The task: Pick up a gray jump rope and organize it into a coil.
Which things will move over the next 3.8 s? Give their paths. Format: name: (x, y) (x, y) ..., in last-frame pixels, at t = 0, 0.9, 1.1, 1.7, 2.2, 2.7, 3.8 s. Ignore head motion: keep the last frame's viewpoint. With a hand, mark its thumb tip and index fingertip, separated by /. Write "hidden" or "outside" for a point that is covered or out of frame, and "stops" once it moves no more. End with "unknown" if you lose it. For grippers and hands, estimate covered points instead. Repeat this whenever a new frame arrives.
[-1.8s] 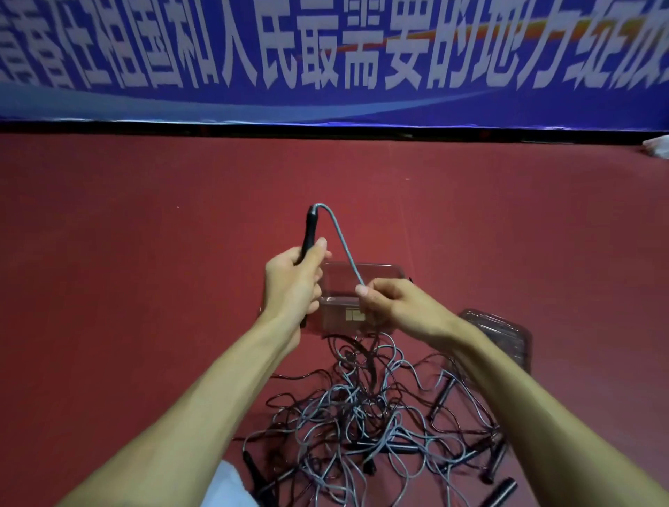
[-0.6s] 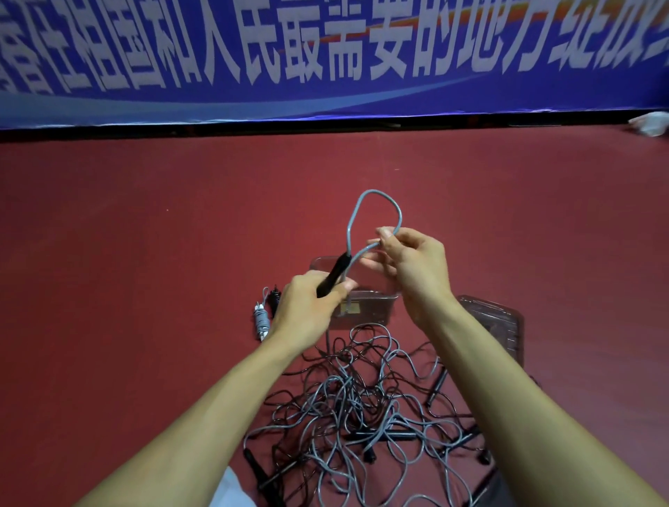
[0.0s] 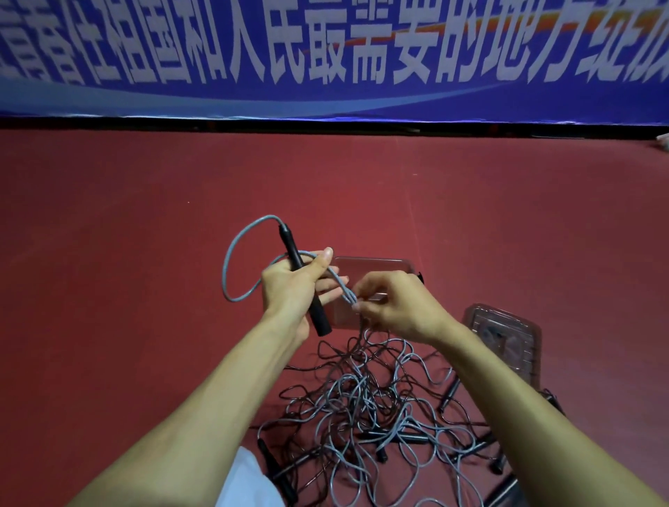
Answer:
gray jump rope with black handles: (301, 270) (313, 275) (351, 279) (331, 274) (319, 276) (383, 279) (323, 275)
left hand: (331, 253)/(329, 259) (336, 262)/(346, 285) (382, 275)/(393, 289) (348, 249)/(352, 253) (320, 237)/(325, 239) (404, 284)/(408, 293) (328, 237)/(335, 238)
right hand: (351, 305)/(352, 303) (396, 254)/(389, 244) (423, 241)/(422, 230) (391, 263)/(387, 269) (364, 287)/(361, 287) (432, 232)/(430, 230) (366, 293)/(368, 284)

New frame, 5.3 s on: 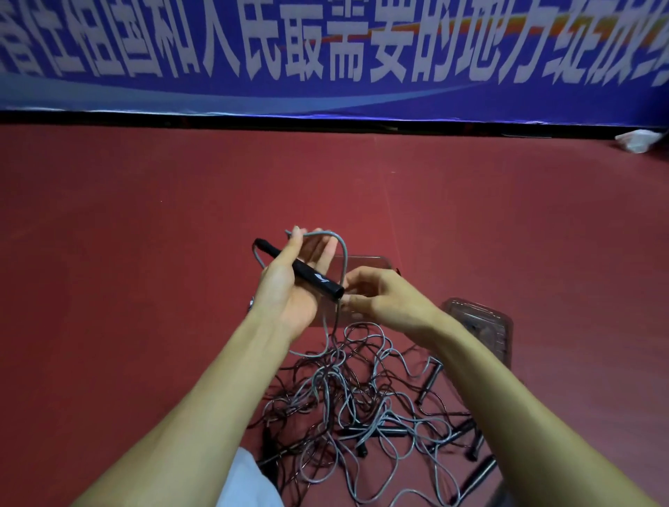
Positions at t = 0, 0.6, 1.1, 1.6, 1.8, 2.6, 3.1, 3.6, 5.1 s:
gray jump rope with black handles: (305, 271) (291, 270) (358, 288) (320, 281) (292, 270) (335, 283) (344, 282) (296, 269) (307, 278)
left hand: (304, 228)/(311, 232) (317, 260)/(325, 257) (389, 299)/(395, 296) (340, 247)/(344, 251) (290, 226)/(301, 229) (351, 284)/(361, 291) (372, 282)/(376, 287) (298, 228)/(303, 232) (313, 230)/(319, 237)
right hand: (342, 304)/(340, 297) (358, 244)/(361, 246) (439, 223)/(442, 228) (370, 262)/(367, 266) (342, 265)/(334, 282) (403, 226)/(404, 226) (429, 229)/(425, 242) (345, 281)/(339, 279) (361, 263)/(356, 282)

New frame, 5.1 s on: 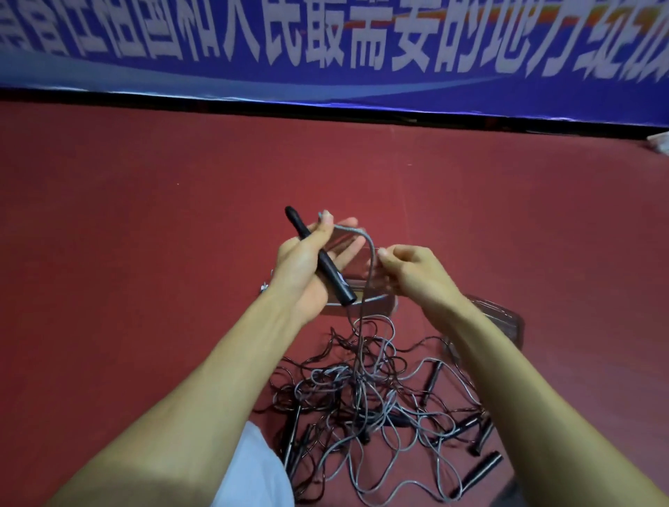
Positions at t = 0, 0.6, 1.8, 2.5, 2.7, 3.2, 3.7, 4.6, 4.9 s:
gray jump rope with black handles: (325, 262) (306, 270) (320, 257) (316, 276) (356, 270) (347, 263) (310, 258) (368, 290) (388, 300)
left hand: (334, 214)/(340, 222) (304, 224)/(308, 226) (328, 211)/(335, 217) (333, 242)/(340, 245) (376, 278)/(388, 270) (376, 251)/(380, 250) (312, 214)/(320, 213) (393, 302)/(409, 295) (413, 311)/(421, 320)
right hand: (380, 251)/(374, 269) (373, 243)/(377, 244) (371, 281)/(352, 272) (378, 230)/(379, 236) (414, 213)/(412, 222) (426, 225)/(423, 231) (344, 286)/(346, 299) (444, 211)/(443, 218) (466, 220)/(463, 224)

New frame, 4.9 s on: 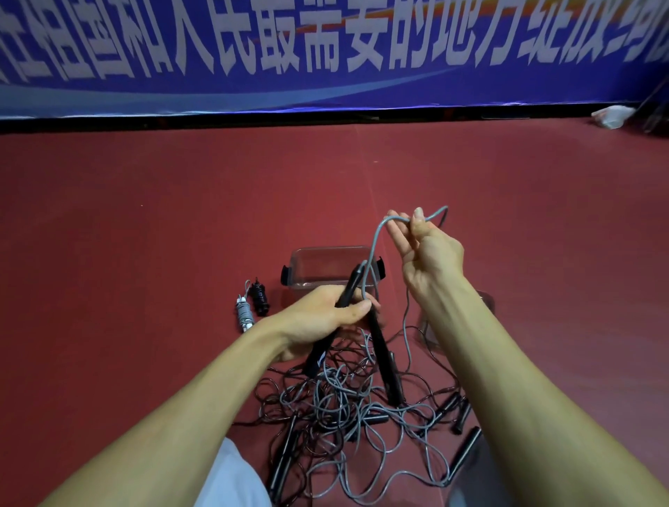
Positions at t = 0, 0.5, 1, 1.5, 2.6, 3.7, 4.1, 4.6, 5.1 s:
gray jump rope with black handles: (345, 298) (321, 274) (329, 274) (346, 270) (244, 234) (335, 282) (292, 248) (297, 291) (347, 302)
left hand: (370, 305)/(378, 312) (335, 279)/(334, 283) (333, 281)/(325, 281) (353, 287)/(352, 274) (257, 220)/(264, 232) (310, 275)/(335, 273) (260, 251)/(281, 255) (278, 277)/(272, 312) (352, 318)/(332, 326)
right hand: (410, 213)/(406, 216) (383, 211)/(375, 243) (331, 240)/(356, 274) (375, 216)/(379, 236) (307, 308)/(335, 328) (366, 259)/(354, 256) (321, 317)/(329, 319) (329, 274)/(330, 282) (356, 255)/(370, 249)

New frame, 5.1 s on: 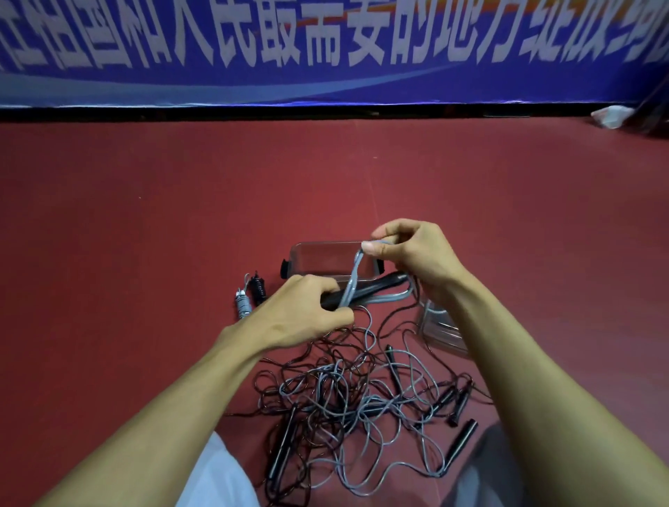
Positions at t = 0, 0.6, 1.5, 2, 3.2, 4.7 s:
gray jump rope with black handles: (350, 294) (306, 237) (322, 305) (342, 312) (303, 273) (297, 243)
left hand: (355, 309)/(335, 317) (302, 247)/(311, 227) (314, 322)/(312, 302) (349, 331)/(326, 320) (298, 291)/(298, 271) (285, 248)/(304, 230)
right hand: (359, 247)/(372, 242) (355, 231)/(361, 291) (345, 279)/(347, 279) (339, 275)/(353, 270) (338, 283)/(336, 293) (327, 264)/(348, 301)

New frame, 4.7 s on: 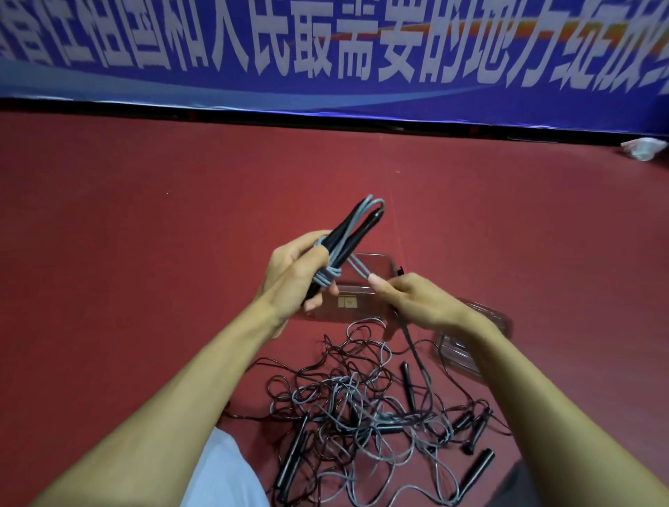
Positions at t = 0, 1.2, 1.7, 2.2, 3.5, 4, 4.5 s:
gray jump rope with black handles: (337, 253) (370, 314) (334, 258) (322, 273) (338, 265) (322, 277) (352, 327)
left hand: (326, 257)/(346, 241) (398, 337)/(373, 324) (331, 256)/(338, 245) (324, 285)/(321, 280) (341, 251)/(339, 218) (333, 286)/(318, 269) (376, 354)/(363, 311)
right hand: (364, 277)/(381, 315) (378, 287)/(389, 273) (364, 316)/(378, 328) (378, 299)/(378, 303) (356, 302)/(364, 311) (375, 312)/(375, 303) (358, 300)/(364, 297)

